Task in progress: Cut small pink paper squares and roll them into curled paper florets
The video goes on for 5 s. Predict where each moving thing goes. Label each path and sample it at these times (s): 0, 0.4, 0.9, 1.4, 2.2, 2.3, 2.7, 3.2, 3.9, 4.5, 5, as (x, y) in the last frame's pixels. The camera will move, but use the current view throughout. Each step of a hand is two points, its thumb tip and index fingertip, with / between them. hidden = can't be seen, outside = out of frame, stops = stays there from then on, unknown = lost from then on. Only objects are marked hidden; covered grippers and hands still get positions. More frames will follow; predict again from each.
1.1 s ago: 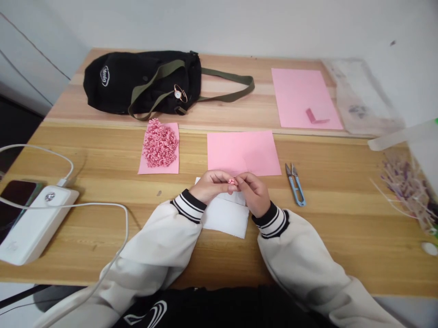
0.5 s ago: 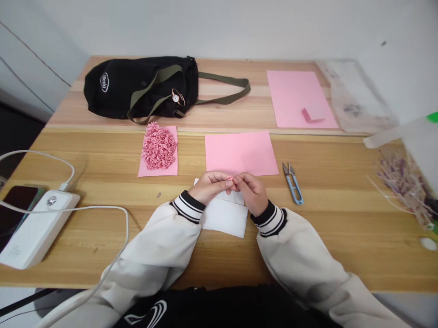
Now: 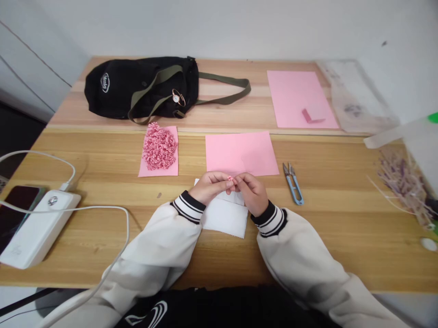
left hand: (234, 184)/(235, 184) (235, 185)/(235, 184) (235, 185)/(234, 185) (236, 185)/(233, 186) (236, 186)/(232, 186) (236, 186)/(231, 186) (236, 188)/(232, 188) (236, 191)/(233, 189) (236, 193)/(233, 190) (238, 194)/(235, 191) (239, 196)/(234, 192)
right hand: (237, 178)/(234, 186) (237, 178)/(234, 185) (236, 179)/(234, 185) (236, 180)/(232, 186) (236, 180)/(232, 186) (235, 181)/(232, 186) (239, 179)/(237, 183) (236, 186)/(236, 182) stops

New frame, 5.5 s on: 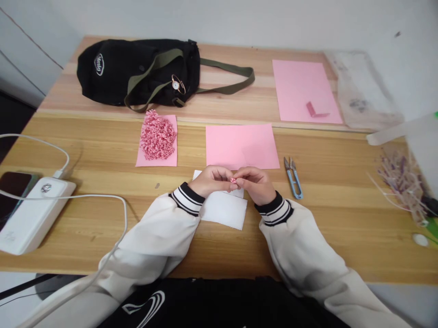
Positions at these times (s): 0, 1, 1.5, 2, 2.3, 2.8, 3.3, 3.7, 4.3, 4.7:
curled pink paper floret: (233, 180) (234, 177) (236, 173) (224, 192) (225, 199) (227, 201) (228, 202) stops
left hand: (239, 188)/(234, 185) (238, 184)/(236, 182) (241, 178)/(239, 181) (225, 197)/(230, 196) (225, 202)/(232, 199) (226, 204)/(234, 201) (227, 205)/(236, 202) (228, 205)/(235, 203) (228, 207)/(236, 204) (231, 212)/(236, 205)
right hand: (236, 182)/(236, 178) (241, 176)/(238, 175) (244, 169)/(242, 170) (238, 193)/(236, 192) (236, 203)/(232, 199) (235, 204)/(231, 202) stops

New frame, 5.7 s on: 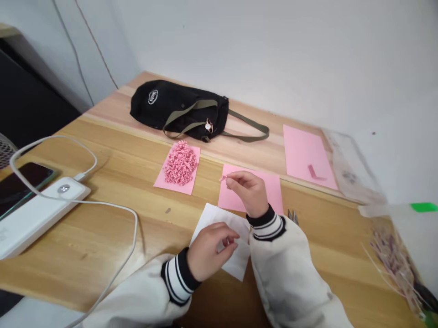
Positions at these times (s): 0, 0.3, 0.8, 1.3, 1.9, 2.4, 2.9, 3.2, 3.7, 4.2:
curled pink paper floret: (222, 179) (196, 150) (192, 153) (191, 154) (193, 154) hidden hidden hidden hidden hidden
left hand: (234, 244)/(241, 241) (230, 239)/(236, 238) (225, 234)/(233, 232) (226, 233)/(233, 233) (226, 233)/(232, 233) (235, 247)/(240, 247) (236, 239)/(239, 237) (240, 215)/(244, 210) (238, 212)/(242, 204) (238, 212)/(242, 204)
right hand: (226, 181)/(227, 179) (198, 152)/(199, 151) (193, 154)/(193, 154) (193, 156)/(192, 156) (196, 151)/(195, 152) (353, 144)/(322, 152) (264, 205)/(271, 197) (260, 206)/(268, 201) stops

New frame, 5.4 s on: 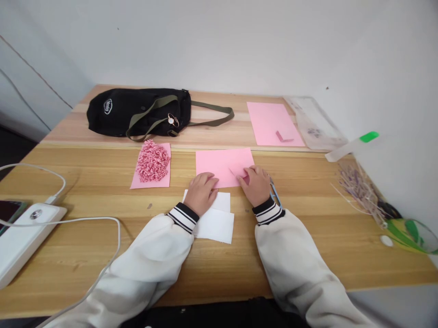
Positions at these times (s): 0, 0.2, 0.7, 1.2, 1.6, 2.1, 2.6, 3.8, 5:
small pink paper square: (237, 175) (237, 175) (239, 174) (237, 175) (206, 197) (206, 197) (206, 197) (213, 202) (213, 202)
right hand: (239, 177)/(243, 170) (240, 176)/(243, 170) (241, 174)/(245, 169) (233, 178)/(236, 171) (212, 207)/(211, 192) (214, 201)/(214, 188) (213, 204)/(211, 189) (241, 181)/(242, 173) (239, 176)/(242, 172)

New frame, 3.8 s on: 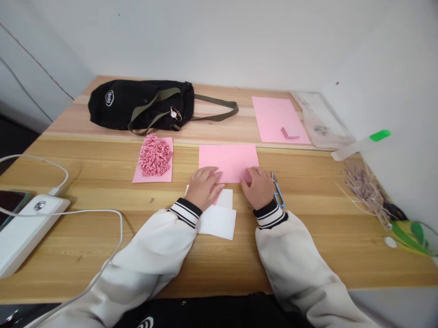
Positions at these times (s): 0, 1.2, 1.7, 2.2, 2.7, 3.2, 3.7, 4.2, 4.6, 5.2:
left hand: (223, 185)/(223, 175) (222, 185)/(223, 179) (221, 185)/(223, 179) (222, 184)/(223, 178) (238, 176)/(231, 162) stops

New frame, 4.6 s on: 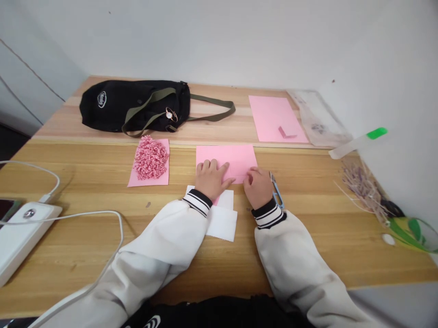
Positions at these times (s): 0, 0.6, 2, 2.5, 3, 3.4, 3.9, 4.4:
left hand: (234, 178)/(228, 164) (233, 178)/(227, 163) (224, 166)/(217, 155) (192, 184)/(192, 176) (195, 187)/(198, 182) (196, 187)/(196, 177) stops
right hand: (249, 177)/(245, 175) (245, 177)/(244, 172) (245, 175)/(250, 164) (241, 175)/(248, 162) (242, 171)/(247, 162) (244, 170)/(245, 160) (245, 171)/(246, 159) (242, 180)/(235, 181)

